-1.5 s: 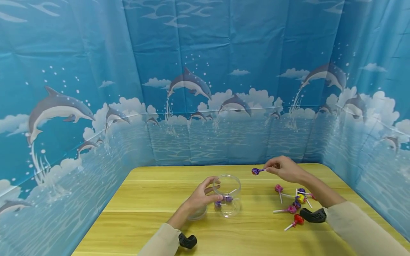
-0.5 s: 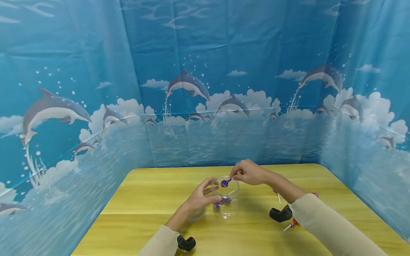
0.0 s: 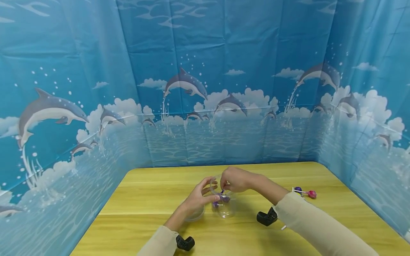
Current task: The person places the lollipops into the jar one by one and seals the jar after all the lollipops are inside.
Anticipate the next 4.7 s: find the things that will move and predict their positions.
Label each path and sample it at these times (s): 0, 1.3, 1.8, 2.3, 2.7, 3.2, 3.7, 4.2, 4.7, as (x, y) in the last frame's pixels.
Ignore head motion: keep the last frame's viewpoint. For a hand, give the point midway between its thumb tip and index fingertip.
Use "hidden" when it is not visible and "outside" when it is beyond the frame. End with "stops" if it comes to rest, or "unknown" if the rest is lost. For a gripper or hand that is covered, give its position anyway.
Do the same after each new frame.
right hand: (229, 190) (226, 185) (238, 178) (258, 176) (273, 177) (289, 181) (301, 188) (299, 191) (300, 191)

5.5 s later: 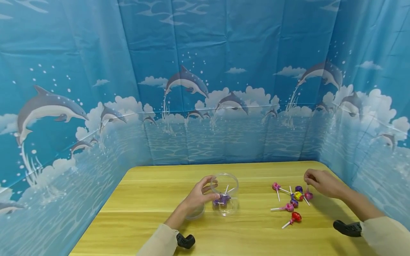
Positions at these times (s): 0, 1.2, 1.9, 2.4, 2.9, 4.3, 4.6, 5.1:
pink lollipop: (308, 195) (278, 180) (257, 176) (242, 173) (231, 176) (219, 195) (219, 198) (220, 198)
right hand: (310, 181) (288, 167) (268, 165) (254, 162) (242, 164) (223, 183) (223, 184) (226, 182)

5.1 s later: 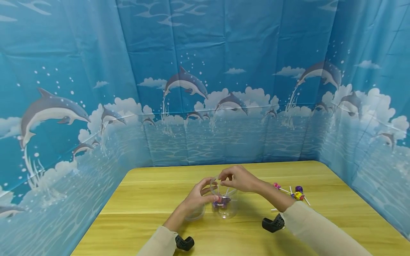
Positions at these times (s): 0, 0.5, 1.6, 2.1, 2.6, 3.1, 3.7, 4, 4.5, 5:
purple lollipop: (299, 189) (299, 189) (299, 189) (299, 189) (299, 189) (299, 189) (298, 190) (298, 190) (296, 182) (282, 173)
right hand: (226, 182) (235, 180) (266, 184) (282, 193) (302, 195) (312, 199) (315, 198) (316, 195) (315, 187) (300, 177)

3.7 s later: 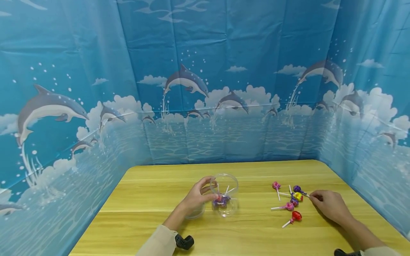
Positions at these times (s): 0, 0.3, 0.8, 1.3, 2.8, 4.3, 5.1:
purple lollipop: (298, 189) (298, 189) (296, 181) (282, 173) (237, 170) (233, 205) (233, 206)
right hand: (315, 198) (316, 195) (315, 186) (300, 177) (255, 170) (232, 188) (236, 183)

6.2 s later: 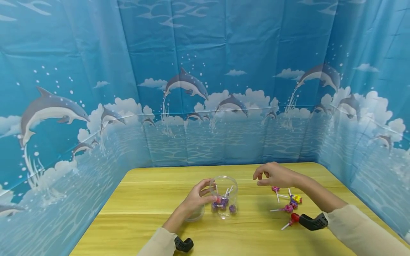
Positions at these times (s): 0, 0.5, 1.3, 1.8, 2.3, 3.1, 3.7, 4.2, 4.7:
purple lollipop: (293, 204) (293, 204) (293, 204) (293, 204) (296, 206) (290, 197) (278, 188) (265, 181) (244, 175)
right hand: (260, 182) (274, 187) (295, 188) (294, 189) (297, 189) (299, 183) (288, 176) (277, 168) (256, 163)

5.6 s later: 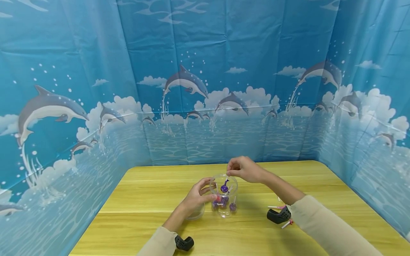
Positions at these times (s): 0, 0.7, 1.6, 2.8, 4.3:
purple lollipop: (225, 188) (225, 200) (227, 211) stops
right hand: (234, 174) (230, 186) (231, 187) (265, 191) (287, 228)

